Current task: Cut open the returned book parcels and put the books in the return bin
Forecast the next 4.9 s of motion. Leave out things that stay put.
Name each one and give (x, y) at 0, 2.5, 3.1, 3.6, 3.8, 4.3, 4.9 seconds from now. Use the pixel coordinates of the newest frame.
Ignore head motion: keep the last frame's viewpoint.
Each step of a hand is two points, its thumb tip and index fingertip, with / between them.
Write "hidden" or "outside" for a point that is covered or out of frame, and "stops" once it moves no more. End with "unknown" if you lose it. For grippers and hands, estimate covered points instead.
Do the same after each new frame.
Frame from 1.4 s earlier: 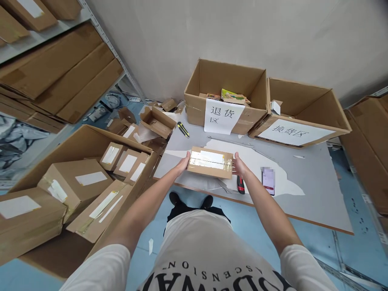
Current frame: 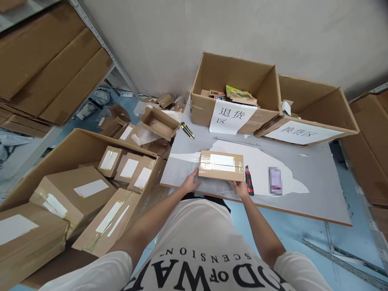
left hand: (201, 182)/(199, 168) (199, 172)/(199, 165) (202, 177)/(203, 171) (202, 169)/(202, 168) (202, 165)/(201, 165) (202, 166)/(200, 159) (200, 177)/(200, 172)

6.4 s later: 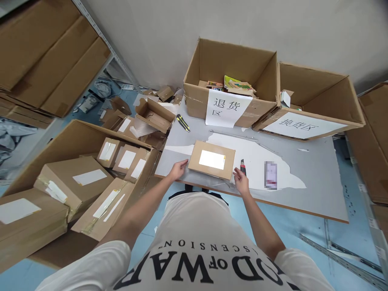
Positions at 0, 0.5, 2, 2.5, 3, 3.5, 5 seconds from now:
red and black utility knife: (243, 168) (243, 168) (243, 168) (243, 168) (247, 171) (228, 156) (204, 158)
left hand: (190, 165)/(190, 159) (193, 171)/(194, 162) (198, 160)/(194, 149) (197, 158)/(190, 148) (205, 173)/(206, 161) stops
right hand: (233, 174)/(235, 167) (224, 179)/(227, 171) (232, 161)/(232, 163) (246, 162)/(243, 162) (239, 178)/(243, 173) (240, 154)/(240, 141) (214, 158)/(201, 154)

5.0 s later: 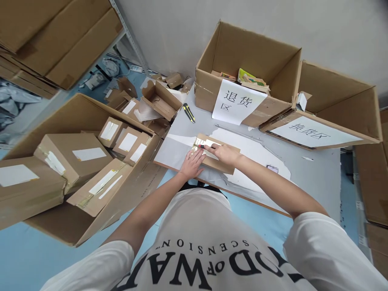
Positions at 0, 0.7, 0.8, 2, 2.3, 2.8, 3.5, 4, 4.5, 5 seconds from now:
red and black utility knife: (212, 147) (245, 159) (251, 162) (256, 173) (254, 174) (256, 178) (251, 193) (256, 181) (241, 181) (248, 165)
left hand: (203, 169)/(206, 155) (203, 169)/(205, 156) (203, 169)/(205, 156) (215, 168)/(212, 145) (215, 166)/(211, 145) (212, 165)/(211, 146) (215, 169)/(211, 146) (207, 155)/(203, 139) (197, 124)/(203, 132) (194, 134)/(199, 137)
right hand: (217, 152)/(204, 146) (257, 165)/(237, 159) (266, 170)/(244, 162) (248, 176)/(247, 168) (247, 178)/(246, 169) (249, 182)/(246, 173) (246, 197)/(243, 186) (250, 181)/(248, 180) (240, 183)/(238, 180) (248, 167)/(247, 167)

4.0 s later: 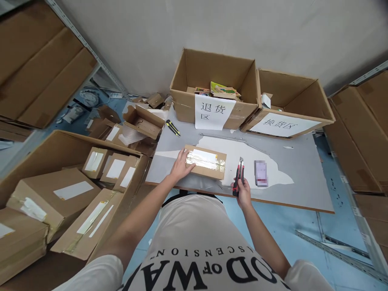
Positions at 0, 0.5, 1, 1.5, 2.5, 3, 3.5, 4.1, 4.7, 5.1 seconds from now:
small taped cardboard parcel: (205, 162) (203, 161) (206, 159) (206, 156) (206, 155) (206, 157) (199, 156) stops
red and black utility knife: (238, 177) (228, 182) (232, 166) (223, 136) (220, 180) (229, 171) (222, 145) (228, 160) (227, 168) (229, 167)
left hand: (195, 164)/(189, 150) (181, 137)/(189, 143) (179, 147)/(185, 148) (183, 170)/(188, 165) (197, 128)/(201, 133) unknown
right hand: (239, 179)/(238, 179) (231, 183)/(230, 181) (235, 167)/(234, 167) (223, 135)/(225, 136) (223, 182)/(222, 179) (230, 170)/(229, 169) (222, 144)/(222, 144) (229, 162)/(228, 160) (228, 169)/(228, 162) (230, 169)/(229, 162)

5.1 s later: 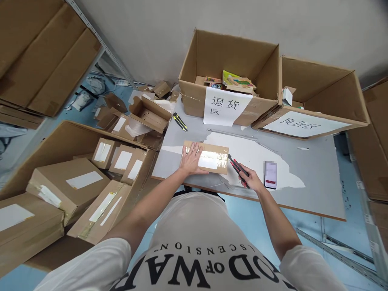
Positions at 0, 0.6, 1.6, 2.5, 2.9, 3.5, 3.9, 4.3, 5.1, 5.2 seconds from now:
red and black utility knife: (239, 170) (236, 187) hidden (243, 172) (230, 197) stops
left hand: (205, 169)/(203, 147) (206, 170)/(203, 147) (200, 167)/(199, 149) (192, 168)/(195, 160) (197, 174)/(199, 164) (197, 175)/(198, 164) (196, 176)/(199, 165) (196, 175)/(199, 164) (182, 166)/(188, 145) (181, 166)/(189, 145)
right hand: (240, 172)/(238, 163) (239, 189)/(235, 179) unknown

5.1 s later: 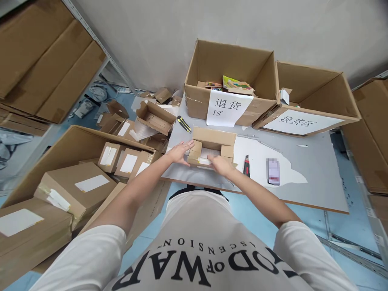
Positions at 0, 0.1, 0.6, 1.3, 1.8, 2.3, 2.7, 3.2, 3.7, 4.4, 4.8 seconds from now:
bubble wrap sheet: (209, 154) (209, 154) (209, 154) (209, 154) (209, 154) (209, 154) (209, 154) (202, 157) stops
left hand: (190, 165)/(195, 144) (189, 165)/(195, 144) (185, 162)/(195, 146) (207, 166)/(206, 160) (200, 171)/(192, 145) (202, 175)/(191, 145) stops
right hand: (211, 166)/(209, 161) (212, 169)/(207, 165) (210, 183)/(204, 175) (217, 162)/(216, 160) (230, 164)/(236, 152) (232, 162)/(237, 152) (223, 167)/(212, 157) (223, 172)/(209, 158) (223, 167)/(215, 163) (219, 168)/(207, 165) (222, 166)/(211, 164)

